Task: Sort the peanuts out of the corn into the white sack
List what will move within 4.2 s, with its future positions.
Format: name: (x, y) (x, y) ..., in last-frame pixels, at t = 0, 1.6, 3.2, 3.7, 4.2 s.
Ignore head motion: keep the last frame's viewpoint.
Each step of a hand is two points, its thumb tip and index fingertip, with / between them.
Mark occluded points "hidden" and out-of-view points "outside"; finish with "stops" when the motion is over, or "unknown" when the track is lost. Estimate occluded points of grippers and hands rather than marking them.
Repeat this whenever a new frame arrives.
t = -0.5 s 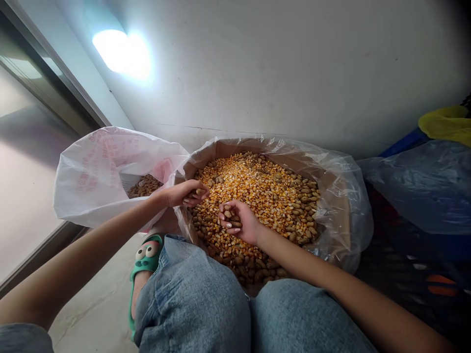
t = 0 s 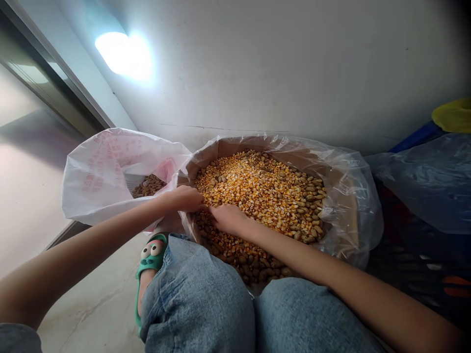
left hand: (208, 205)/(199, 206) (207, 218)/(200, 219) (115, 135)/(120, 136) (206, 159)/(207, 159) (221, 166)/(215, 162)
right hand: (214, 220)/(211, 215) (224, 204)/(221, 205) (149, 127)/(151, 137) (334, 158)/(315, 161) (308, 176)/(313, 178)

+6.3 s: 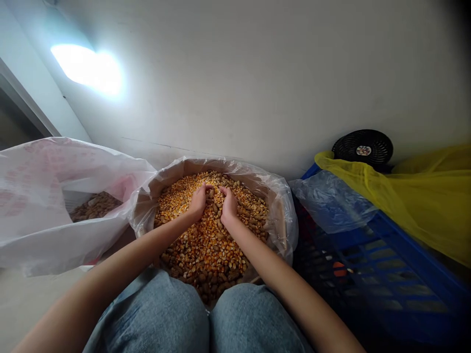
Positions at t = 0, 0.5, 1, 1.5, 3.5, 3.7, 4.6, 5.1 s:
right hand: (226, 190)/(219, 188) (227, 192)/(220, 186) (227, 191)/(217, 186) (233, 191)/(223, 186) (225, 184)/(215, 179) (226, 183)/(213, 179) (227, 190)/(217, 185) (231, 195)/(225, 190)

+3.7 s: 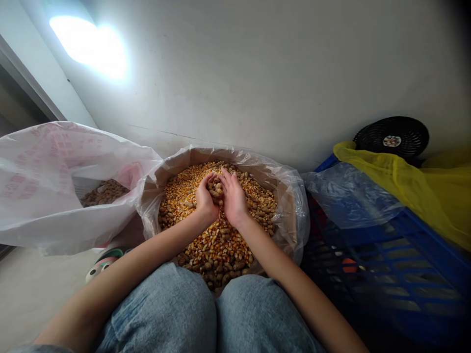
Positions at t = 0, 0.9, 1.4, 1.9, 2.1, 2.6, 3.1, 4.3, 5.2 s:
double handful of peanuts in shells: (216, 189) (219, 193) (223, 194) stops
left hand: (212, 177)/(214, 174) (212, 180)/(217, 176) (215, 180)/(217, 177) (214, 180)/(216, 178) (214, 180)/(215, 178) (221, 178)/(223, 174) (218, 179)/(221, 178) (211, 178)/(217, 173) (211, 169)/(219, 164)
right hand: (235, 172)/(222, 168) (235, 180)/(225, 175) (240, 186)/(234, 180) (242, 186)/(235, 181) (241, 185)/(235, 180) (230, 187)/(229, 183) stops

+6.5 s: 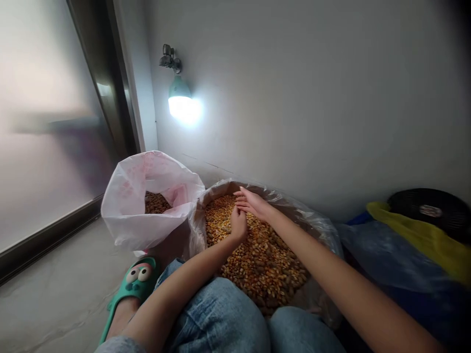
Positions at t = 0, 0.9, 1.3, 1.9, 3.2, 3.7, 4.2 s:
right hand: (241, 188)/(234, 194) (346, 252)/(333, 249) (341, 258)/(329, 256) (322, 272)/(313, 266) (299, 234)/(292, 235) (327, 230)/(318, 215) (291, 205)/(281, 199)

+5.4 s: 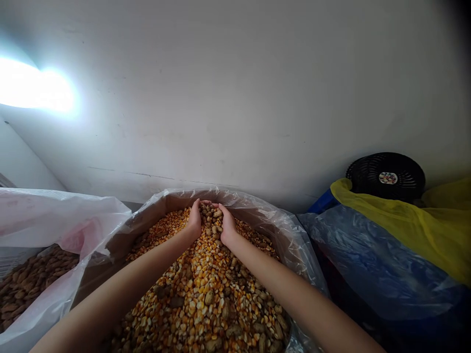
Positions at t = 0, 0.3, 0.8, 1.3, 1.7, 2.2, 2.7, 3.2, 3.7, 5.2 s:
double handful of peanuts in shells: (212, 218) (213, 219) (209, 213) (207, 213) (207, 213) (207, 214) (207, 214) (207, 214) (208, 212) (207, 207)
left hand: (202, 200)/(211, 203) (204, 205)/(210, 203) (198, 201)/(202, 199) (196, 201)/(201, 199) (197, 201)/(201, 199) (198, 201)/(201, 197) (196, 202)/(200, 198) (196, 202)/(201, 197) (195, 201)/(202, 196) (189, 193)/(198, 189)
right hand: (220, 205)/(213, 205) (219, 207)/(212, 205) (219, 201)/(214, 198) (221, 201)/(213, 196) (219, 202)/(212, 196) (217, 201)/(212, 197) (220, 201)/(212, 196) (220, 201)/(214, 197) (222, 201)/(214, 196) (222, 197)/(214, 191)

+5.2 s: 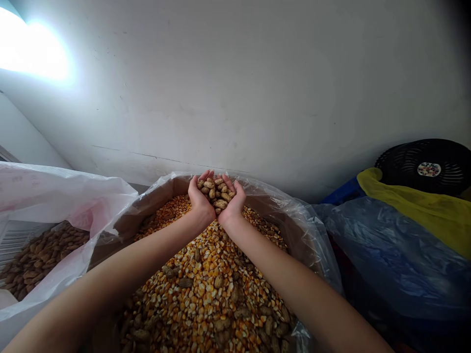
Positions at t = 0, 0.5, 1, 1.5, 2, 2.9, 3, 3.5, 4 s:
double handful of peanuts in shells: (216, 192) (217, 192) (217, 190) (218, 185) (218, 187) (196, 191) (169, 194) hidden hidden
left hand: (198, 176)/(207, 172) (202, 179)/(208, 175) (199, 176)/(207, 169) (195, 168)/(206, 160) (202, 171)/(210, 162) (179, 176)/(186, 169) (149, 178)/(157, 169) outside (199, 196)/(203, 191)
right hand: (234, 182)/(225, 176) (236, 180)/(226, 175) (239, 179)/(230, 172) (242, 174)/(232, 165) (239, 173)/(229, 164) (208, 176)/(203, 169) (180, 175)/(173, 169) (136, 181)/(122, 188) (218, 215)/(215, 213)

